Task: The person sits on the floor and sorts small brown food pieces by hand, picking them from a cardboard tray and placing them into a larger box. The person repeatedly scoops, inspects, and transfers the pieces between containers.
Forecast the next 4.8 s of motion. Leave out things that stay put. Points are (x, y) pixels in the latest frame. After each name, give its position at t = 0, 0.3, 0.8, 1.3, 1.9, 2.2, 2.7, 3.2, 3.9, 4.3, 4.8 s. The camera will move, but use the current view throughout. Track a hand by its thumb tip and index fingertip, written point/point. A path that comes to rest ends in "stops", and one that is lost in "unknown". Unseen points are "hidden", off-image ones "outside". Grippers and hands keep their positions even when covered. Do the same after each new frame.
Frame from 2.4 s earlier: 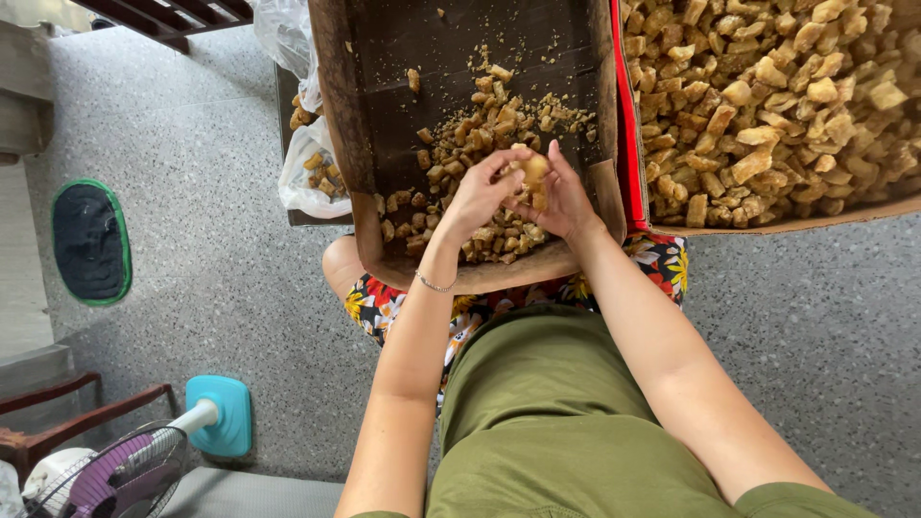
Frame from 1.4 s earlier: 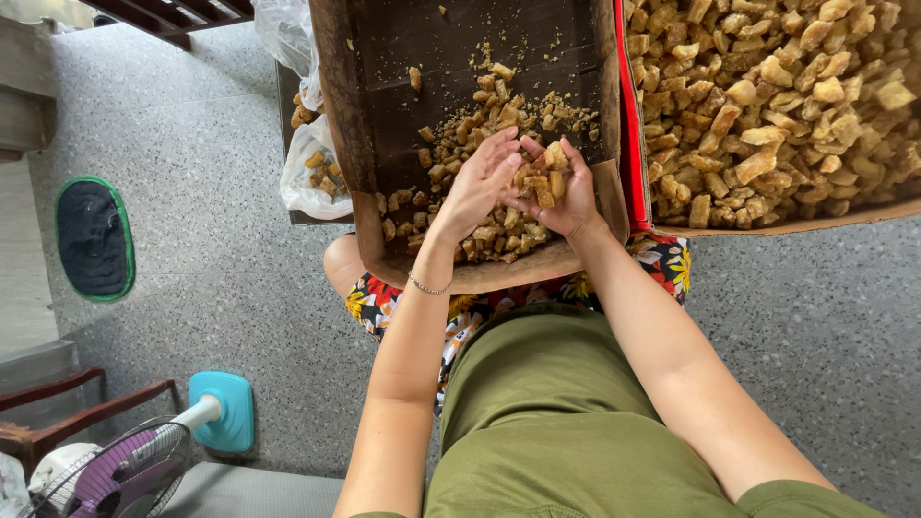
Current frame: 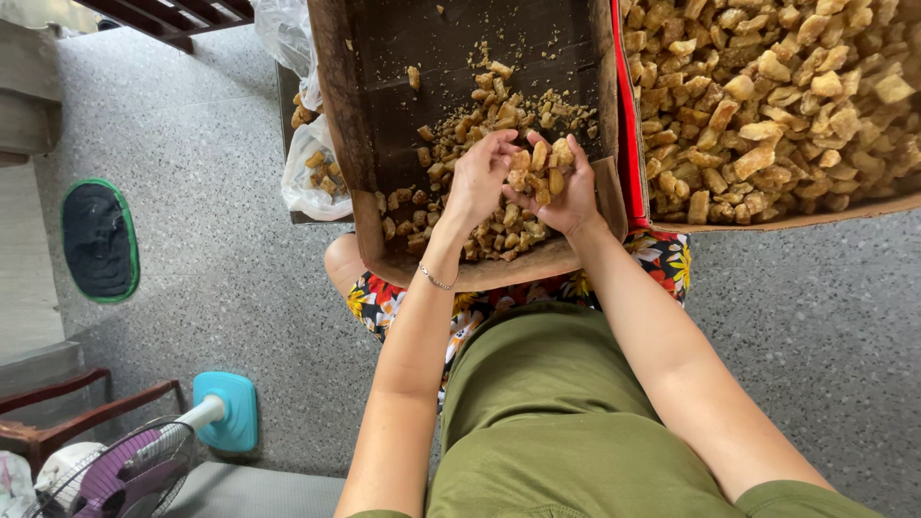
handful of brown food pieces: (541, 170) (540, 171) (651, 91) hidden hidden hidden hidden hidden hidden hidden hidden
left hand: (507, 157)/(513, 133) (509, 159)/(514, 141) (438, 222)/(430, 201) (409, 205)/(391, 175) (456, 168)/(460, 157) (401, 179)/(389, 154) (403, 199)/(404, 191) (421, 188)/(411, 183) (465, 155)/(470, 139) (470, 254)/(438, 201) (453, 154)/(466, 149)
right hand: (572, 137)/(532, 135) (572, 136)/(536, 136) (719, 53)/(650, 62) (829, 18)/(827, 6) (517, 159)/(499, 168) (536, 158)/(526, 155) (551, 151)/(540, 153) (554, 147)/(536, 152) (562, 140)/(521, 147) (574, 136)/(543, 138) (589, 135)/(554, 132)

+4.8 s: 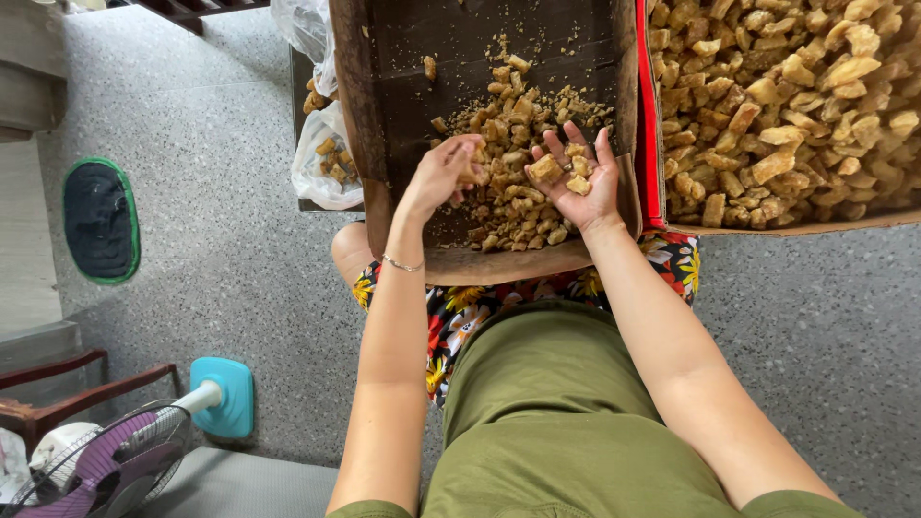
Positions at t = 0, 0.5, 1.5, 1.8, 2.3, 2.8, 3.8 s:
handful of brown food pieces: (563, 170) (551, 176) (589, 153) (585, 156) (573, 156) (575, 156) (567, 155)
left hand: (468, 143)/(480, 139) (532, 160)/(545, 129) (571, 230)/(580, 206) (528, 207)/(537, 182) (493, 201)/(506, 180) (508, 210)/(516, 195) (543, 164)/(539, 152)
right hand: (607, 130)/(571, 125) (578, 132)/(537, 138) (624, 120)/(600, 112) (620, 121)/(593, 112) (613, 121)/(578, 112) (618, 123)/(582, 113) (609, 124)/(568, 113)

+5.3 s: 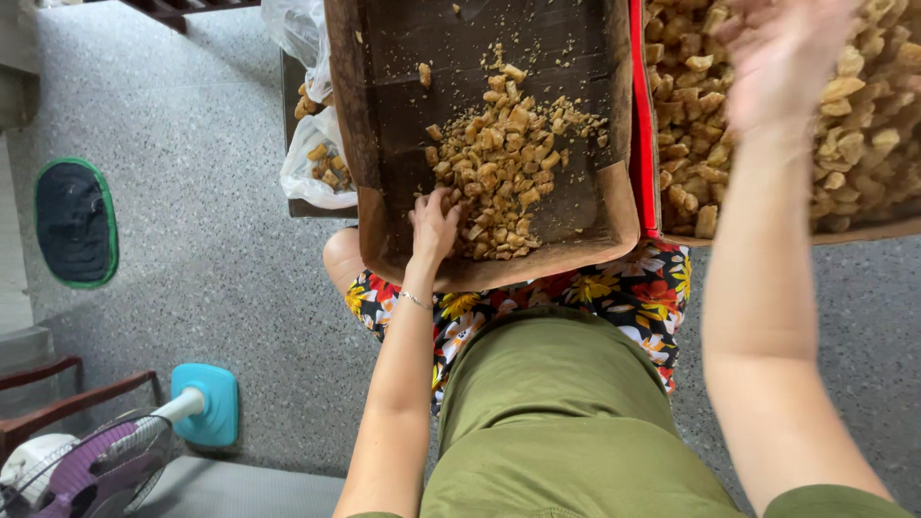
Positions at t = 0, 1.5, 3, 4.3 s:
handful of brown food pieces: hidden (539, 190) (557, 183) (540, 183)
left hand: (459, 208)/(448, 187) (501, 171)/(501, 128) (477, 178)/(477, 144) (524, 163)/(536, 144)
right hand: outside (561, 149)/(525, 156) (574, 151)/(555, 150) (570, 145)/(531, 148)

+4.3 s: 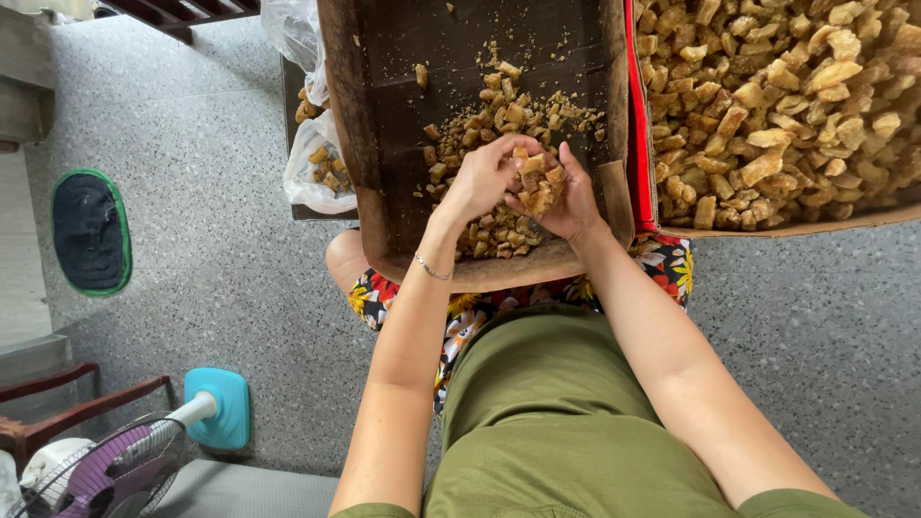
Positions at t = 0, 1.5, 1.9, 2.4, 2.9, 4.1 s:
handful of brown food pieces: hidden hidden hidden (535, 131) (525, 154) (537, 184)
left hand: (521, 162)/(533, 143) (447, 201)/(440, 182) (503, 140)/(502, 107) (516, 143)/(525, 114) (504, 158)/(508, 130) (502, 177)/(524, 124)
right hand: (567, 143)/(529, 147) (671, 53)/(668, 44) (563, 144)/(566, 107) (553, 148)/(541, 117) (544, 133)/(544, 130) (573, 139)/(522, 140)

